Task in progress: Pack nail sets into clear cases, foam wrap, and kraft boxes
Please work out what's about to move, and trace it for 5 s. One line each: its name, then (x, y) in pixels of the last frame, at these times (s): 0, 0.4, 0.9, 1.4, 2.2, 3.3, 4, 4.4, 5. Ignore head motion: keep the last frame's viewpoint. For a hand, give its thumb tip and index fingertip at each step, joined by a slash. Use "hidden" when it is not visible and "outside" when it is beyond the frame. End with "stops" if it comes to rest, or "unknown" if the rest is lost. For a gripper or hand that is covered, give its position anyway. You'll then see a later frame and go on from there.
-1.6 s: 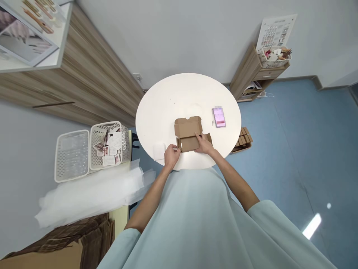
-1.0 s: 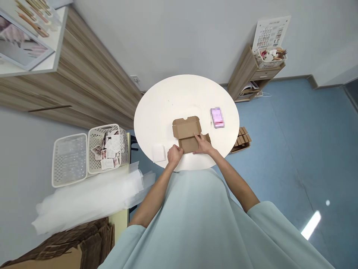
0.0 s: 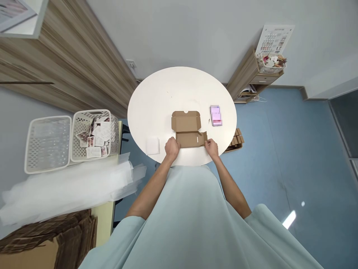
white foam-wrapped packet: (152, 146) (152, 146) (152, 146) (152, 146) (157, 144) (186, 139) stops
left hand: (175, 143)/(176, 142) (175, 143)/(176, 142) (175, 143)/(175, 144) (169, 141)/(164, 141) (155, 146)/(152, 143) (180, 140)/(182, 140) (181, 140)/(183, 138) (170, 125)/(166, 118) (175, 123)/(168, 114)
right hand: (207, 141)/(205, 142) (195, 139)/(197, 141) (198, 139)/(198, 140) (196, 140)/(199, 143) (198, 140)/(198, 142) (190, 142)/(189, 138) (190, 138)/(189, 136) (194, 124)/(199, 117) (193, 121)/(201, 112)

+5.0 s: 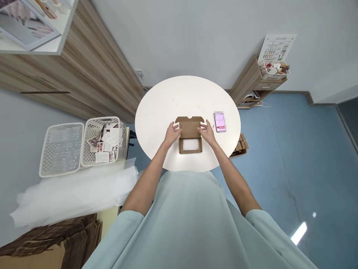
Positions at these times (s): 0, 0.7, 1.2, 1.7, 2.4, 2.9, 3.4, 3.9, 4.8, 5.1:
kraft cardboard mailer box: (190, 135) (191, 134) (192, 143) (192, 145) (193, 147) (193, 146) (193, 145) (195, 152) stops
left hand: (181, 129)/(174, 121) (181, 128)/(177, 121) (183, 152)/(183, 140) (182, 156)/(183, 149) (182, 157)/(181, 150) (182, 155)/(182, 149) (184, 155)/(181, 146) (183, 151)/(184, 152) (186, 153)/(185, 150) (185, 153)/(184, 150)
right hand: (198, 128)/(206, 118) (201, 126)/(204, 119) (204, 151)/(201, 140) (204, 154)/(202, 147) (204, 156)/(203, 151) (205, 154)/(204, 149) (204, 152)/(203, 148) (207, 148)/(207, 152) (206, 149)/(204, 146) (206, 149)/(206, 145)

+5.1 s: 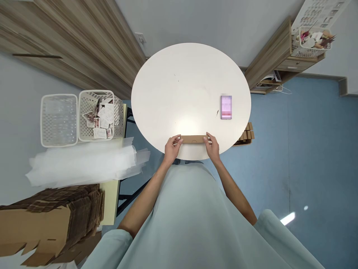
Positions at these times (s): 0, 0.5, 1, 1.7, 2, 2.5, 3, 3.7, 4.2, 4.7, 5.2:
kraft cardboard mailer box: (193, 139) (198, 143) (212, 158) (247, 163) (256, 153) (252, 139) (238, 135) (235, 135) (242, 134) (242, 134) hidden
left hand: (182, 139)/(181, 136) (188, 151)/(187, 146) (203, 167)/(201, 164) (235, 168)/(232, 165) (246, 156)/(242, 154) (250, 142)/(248, 141) (237, 138)/(237, 137) (236, 140)/(235, 138) (261, 141)/(255, 142) (297, 141)/(286, 138) (259, 176)/(254, 165)
right hand: (205, 138)/(205, 133) (211, 150)/(210, 145) (226, 166)/(225, 163) (259, 173)/(259, 169) (265, 162)/(266, 160) (253, 145)/(254, 142) (237, 140)/(239, 139) (236, 141)/(236, 139) (260, 144)/(258, 143) (290, 139)/(284, 138) (273, 165)/(265, 157)

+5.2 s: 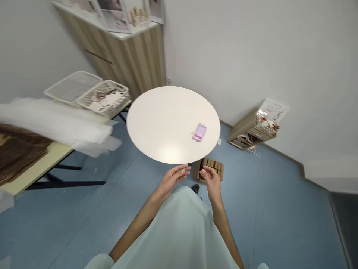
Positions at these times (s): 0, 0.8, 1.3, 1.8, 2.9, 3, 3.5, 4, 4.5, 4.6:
pink nail set card: hidden hidden hidden (85, 92) (105, 86) (107, 89) (119, 100) (118, 99) (116, 95) (118, 95)
left hand: (186, 169)/(189, 166) (83, 146)/(95, 145) (73, 108)/(83, 114) (89, 92)/(91, 93) (103, 83)/(106, 84) (103, 85)/(106, 88) (113, 96)/(118, 101) (111, 93)/(129, 102) (113, 95)/(125, 99) (112, 94)/(121, 100)
right hand: (203, 169)/(203, 167) (118, 142)/(125, 143) (108, 113)/(113, 117) (101, 97)/(108, 102) (100, 100)/(107, 106) (104, 100)/(109, 105) (119, 102)/(122, 109) (118, 100)/(118, 109) (109, 97)/(111, 103) (114, 96)/(117, 104)

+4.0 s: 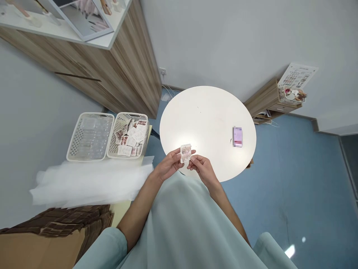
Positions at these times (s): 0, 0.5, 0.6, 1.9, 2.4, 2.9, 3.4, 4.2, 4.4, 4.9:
pink nail set card: (186, 153) (183, 150) (183, 149) (178, 155) (180, 157) (181, 158) (187, 160) (189, 160) stops
left hand: (183, 154)/(191, 148) (184, 154)/(184, 144) (179, 151)/(180, 147) (181, 159)/(179, 148) (174, 157)/(173, 150) (178, 157)/(176, 151) (182, 162)/(180, 156) (182, 156)/(183, 157) (184, 155)/(182, 153) (184, 153)/(185, 150)
right hand: (191, 157)/(189, 162) (183, 159)/(183, 161) (187, 156)/(188, 159) (177, 165)/(179, 165) (187, 162)/(188, 166) (188, 163)/(189, 166) (193, 157)/(194, 160) (196, 163)/(195, 161) (195, 166)/(194, 164) (194, 168)/(193, 162)

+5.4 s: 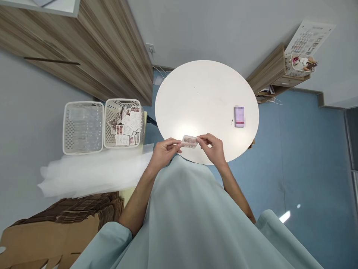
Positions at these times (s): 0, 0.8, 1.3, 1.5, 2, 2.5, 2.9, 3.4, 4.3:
pink nail set card: (190, 141) (184, 143) (179, 144) (175, 143) (176, 140) (177, 141) stops
clear plastic case: hidden hidden hidden hidden hidden (66, 116) (66, 116) (71, 113) (144, 134)
left hand: (185, 144)/(183, 145) (184, 139)/(184, 142) (175, 146)/(174, 139) (169, 149)/(169, 142) (137, 150)/(139, 144) (80, 140)/(75, 134) (76, 122)/(67, 116) (79, 118)/(66, 108) (148, 144)/(138, 118)
right hand: (198, 139)/(196, 139) (186, 146)/(185, 139) (176, 152)/(176, 136) (175, 150)/(169, 135) (173, 146)/(170, 133) (138, 142)/(139, 126) (130, 147)/(133, 131) (134, 149)/(138, 134) (146, 147)/(146, 122)

